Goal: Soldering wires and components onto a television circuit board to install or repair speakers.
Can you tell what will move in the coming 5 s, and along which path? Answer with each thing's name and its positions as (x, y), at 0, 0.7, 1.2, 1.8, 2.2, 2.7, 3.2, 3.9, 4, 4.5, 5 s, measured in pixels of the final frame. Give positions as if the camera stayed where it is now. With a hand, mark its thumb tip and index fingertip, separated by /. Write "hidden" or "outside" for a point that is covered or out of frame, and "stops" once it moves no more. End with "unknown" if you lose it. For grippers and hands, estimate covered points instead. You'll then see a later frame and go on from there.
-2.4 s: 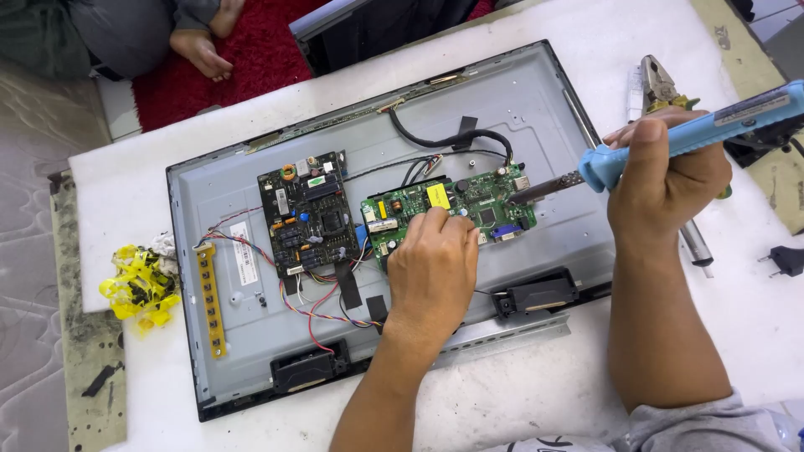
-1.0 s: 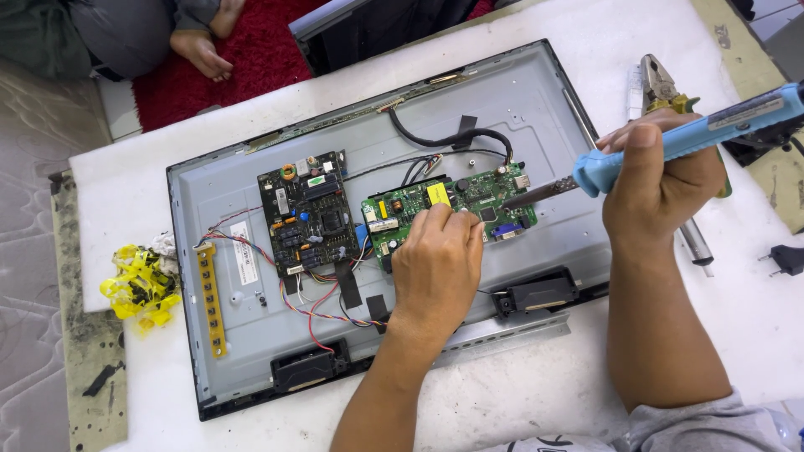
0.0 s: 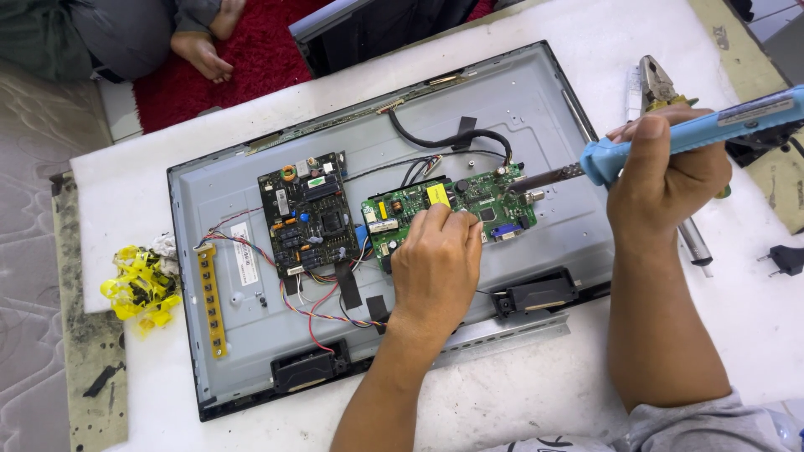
blue soldering iron: (651, 148) (656, 129) (657, 120) (669, 112) (674, 97) (613, 87) (569, 106) (555, 113) (559, 108) (589, 94) (588, 97)
green circuit board: (450, 216) (450, 216) (450, 216) (450, 216) (450, 216) (450, 216) (448, 217) (439, 235) stops
left hand: (476, 225)/(470, 225) (474, 219)/(469, 218) (472, 220)/(466, 217) (471, 214)/(466, 215) (439, 204)/(436, 198) (371, 195)/(370, 196) (383, 194)/(380, 197) (379, 189)/(376, 192) (379, 188)/(375, 190) (493, 227)/(492, 215) (476, 263)/(488, 266)
right hand: (654, 118)/(640, 132) (680, 92)/(652, 110) (677, 82)/(644, 109) (700, 76)/(658, 103) (734, 65)/(683, 91) (676, 71)/(628, 77) (617, 89)/(578, 92) (614, 94)/(570, 100) (623, 92)/(576, 97) (658, 82)/(611, 83) (660, 85)/(610, 83)

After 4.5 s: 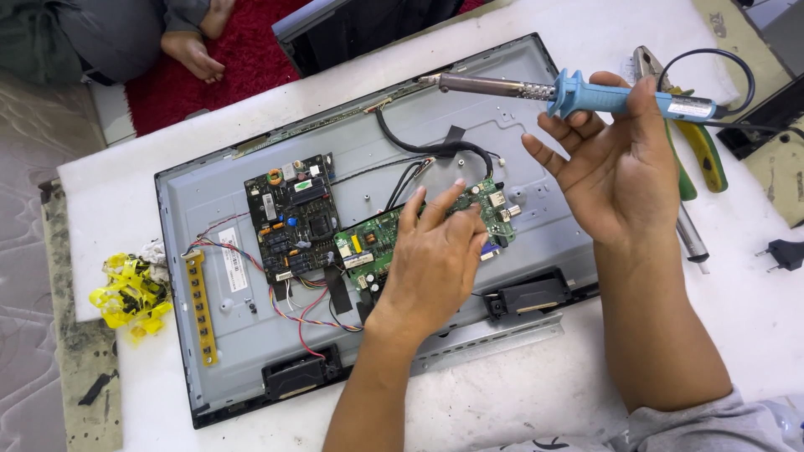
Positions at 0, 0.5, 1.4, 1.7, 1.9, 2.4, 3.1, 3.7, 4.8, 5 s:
blue soldering iron: (578, 95) (577, 99) (567, 97) (525, 116) (497, 133) (466, 186) (476, 161) (474, 159) (478, 150) (478, 151)
green circuit board: (427, 241) (426, 243) (419, 254) (418, 254) (417, 254) (418, 255) (416, 248) (413, 244) (409, 229) (409, 228)
left hand: (482, 234)/(482, 221) (467, 270)/(479, 273) (484, 258)/(487, 262) (469, 253)/(475, 265) (482, 260)/(474, 258) (376, 223)/(378, 224) (415, 239)/(388, 200) (412, 256)/(385, 206) (410, 243)/(379, 200) (412, 243)/(379, 202)
right hand: (648, 83)/(600, 83) (650, 85)/(599, 83) (635, 85)/(581, 84) (550, 132)/(537, 100) (477, 166)/(472, 146) (477, 230)/(455, 200) (472, 238)/(467, 178) (466, 221)/(464, 175) (465, 209)/(471, 156) (464, 205)/(472, 159)

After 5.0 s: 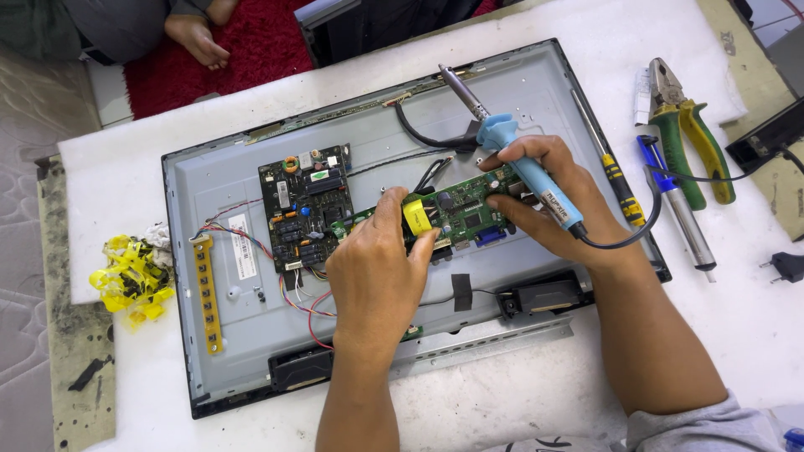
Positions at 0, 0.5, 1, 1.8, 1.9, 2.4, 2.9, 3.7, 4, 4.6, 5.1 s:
blue soldering iron: (507, 147) (508, 149) (508, 148) (521, 137) (521, 137) (523, 136) (544, 137) (527, 155) (527, 160) (522, 155) (532, 152)
green circuit board: (431, 221) (431, 221) (430, 220) (429, 215) (429, 215) (430, 207) (442, 202) (448, 223) (450, 225) (446, 225) (435, 213)
left hand: (431, 237)/(403, 194) (433, 236)/(404, 193) (431, 236)/(404, 192) (431, 230)/(398, 192) (432, 230)/(397, 190) (431, 228)/(397, 187) (439, 220)/(406, 193) (441, 260)/(422, 248) (456, 275)/(439, 273) (459, 277)/(442, 275) (422, 233)/(394, 207)
right hand: (488, 201)/(502, 154) (488, 201)/(500, 156) (490, 200)/(499, 155) (515, 162)/(514, 140) (515, 162)/(514, 140) (510, 182)/(528, 143) (513, 182)/(554, 136) (510, 202)/(533, 165) (510, 202)/(525, 171) (508, 202)/(526, 172) (505, 202)/(541, 158)

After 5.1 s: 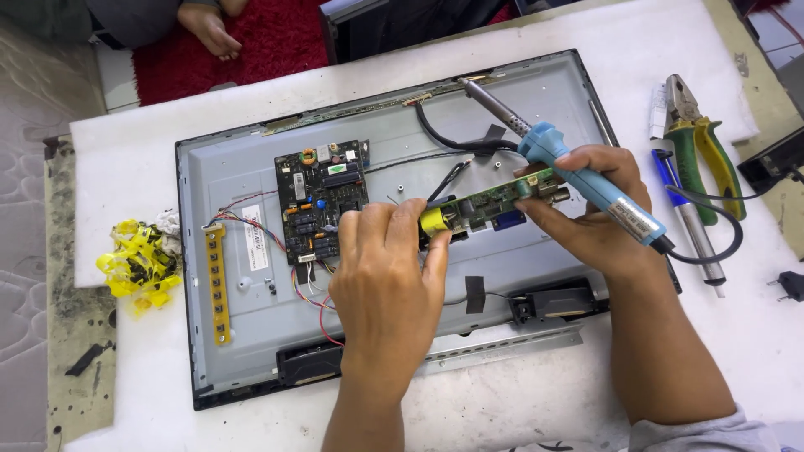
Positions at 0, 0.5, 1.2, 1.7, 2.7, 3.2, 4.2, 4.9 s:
blue soldering iron: (559, 158) (563, 161) (648, 143) (696, 162) (657, 182) (650, 184) (648, 187) (640, 190)
green circuit board: (459, 213) (461, 215) (458, 233) (451, 238) stops
left hand: (446, 233)/(421, 205) (453, 229)/(427, 190) (454, 234)/(435, 200) (455, 239)/(430, 201) (446, 230)/(456, 219) (455, 230)/(462, 222) (467, 218)/(467, 216) (467, 221)/(464, 217)
right hand: (527, 206)/(569, 165) (524, 206)/(566, 162) (659, 162)/(654, 135) outside/(735, 150) (700, 165)/(645, 171) (690, 168)/(636, 175) (681, 172)/(630, 175) (669, 180)/(620, 182)

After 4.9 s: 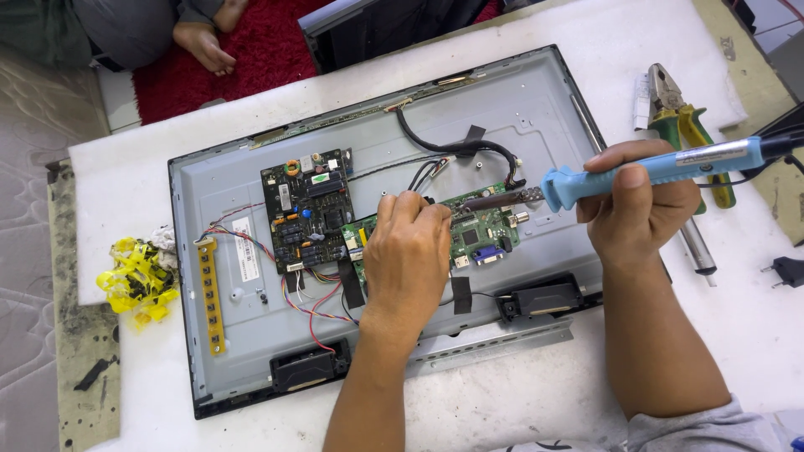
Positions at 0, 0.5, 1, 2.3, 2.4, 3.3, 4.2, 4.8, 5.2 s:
blue soldering iron: (609, 180) (612, 177) (623, 179) (613, 185) (613, 184) (623, 198) (613, 198) (621, 196) (613, 197)
right hand: (634, 168)/(592, 172) (640, 165)/(594, 172) (654, 169)/(609, 169) (565, 176)/(574, 176) (563, 176)/(574, 173) (580, 179)/(591, 181) (570, 179)/(584, 182) (579, 174)/(592, 179) (571, 179)/(584, 181)

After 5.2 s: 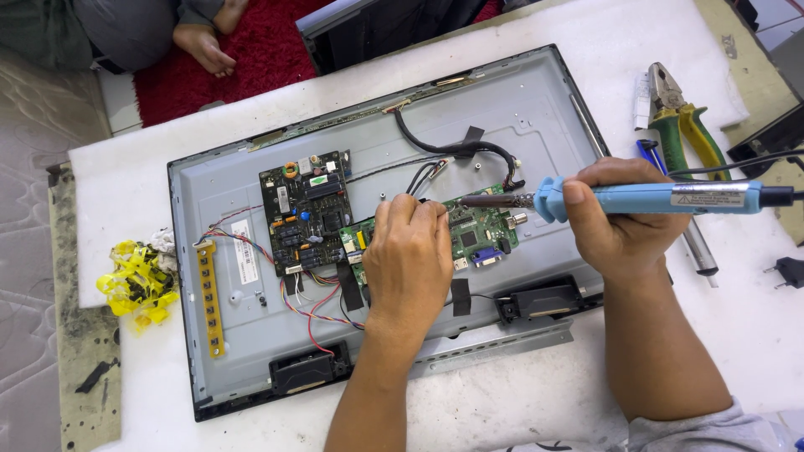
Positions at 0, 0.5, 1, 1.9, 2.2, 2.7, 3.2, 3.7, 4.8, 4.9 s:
blue soldering iron: (612, 198) (611, 198) (610, 203) (609, 207) (623, 196) (631, 191) (639, 192) (630, 195) stops
right hand: (569, 180)/(582, 182) (567, 181)/(581, 181) (565, 185)/(579, 187) (566, 191)/(577, 192) (579, 175)/(591, 183) (590, 169)/(603, 175) (602, 168)/(615, 174) (586, 174)/(602, 178) stops

